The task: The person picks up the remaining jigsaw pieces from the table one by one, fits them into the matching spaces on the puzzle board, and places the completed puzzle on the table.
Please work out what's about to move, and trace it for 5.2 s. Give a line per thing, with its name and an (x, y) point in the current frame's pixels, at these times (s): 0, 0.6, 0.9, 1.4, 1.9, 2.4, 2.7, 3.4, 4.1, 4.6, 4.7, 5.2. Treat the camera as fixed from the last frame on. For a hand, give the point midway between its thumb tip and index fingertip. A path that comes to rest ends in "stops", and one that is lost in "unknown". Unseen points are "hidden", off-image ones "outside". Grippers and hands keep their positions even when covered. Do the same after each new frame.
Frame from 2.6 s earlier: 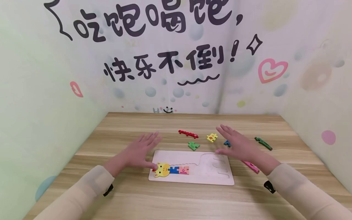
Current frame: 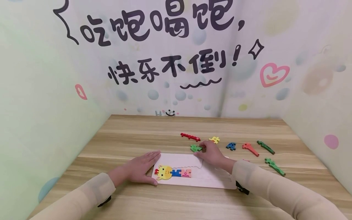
light green square puzzle piece: (196, 149) (196, 149) (196, 148) (196, 148) (196, 148) (196, 150) (196, 153) (194, 163) (195, 171) stops
right hand: (196, 149) (196, 150) (196, 149) (197, 150) (197, 149) (197, 152) (197, 155) (196, 166) (196, 172) stops

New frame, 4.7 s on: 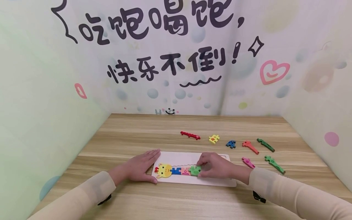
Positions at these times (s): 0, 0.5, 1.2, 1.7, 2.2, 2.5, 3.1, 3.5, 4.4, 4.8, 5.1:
right hand: (196, 172) (196, 172) (196, 172) (196, 172) (195, 171) (195, 167) (197, 151) (196, 142) (197, 132) (196, 134) (196, 136)

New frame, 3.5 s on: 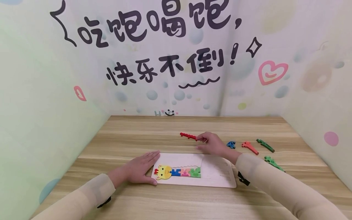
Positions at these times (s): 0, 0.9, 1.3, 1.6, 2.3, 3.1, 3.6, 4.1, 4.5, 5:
right hand: (195, 143) (196, 134) (196, 135) (195, 137) stops

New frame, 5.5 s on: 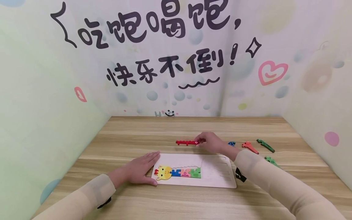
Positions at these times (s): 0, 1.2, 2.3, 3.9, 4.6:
long red puzzle piece: (187, 142) (184, 157) (184, 165) stops
right hand: (195, 144) (192, 158) (192, 167) stops

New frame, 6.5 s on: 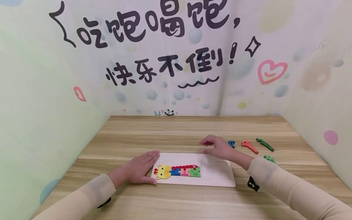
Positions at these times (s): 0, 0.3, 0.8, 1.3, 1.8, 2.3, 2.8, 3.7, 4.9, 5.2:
right hand: (200, 148) (205, 141) (213, 135) (213, 135) (211, 137) (212, 139) (212, 140) (212, 140) stops

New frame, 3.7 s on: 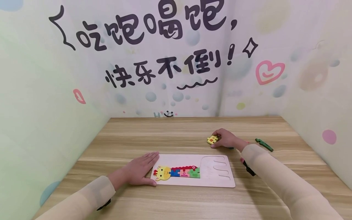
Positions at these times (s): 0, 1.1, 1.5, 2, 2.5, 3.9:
yellow puzzle piece with orange spots: (212, 140) (210, 139) (209, 142) (208, 146) (206, 153) (204, 167)
right hand: (211, 141) (209, 140) (209, 142) (208, 147) (205, 154) (202, 167)

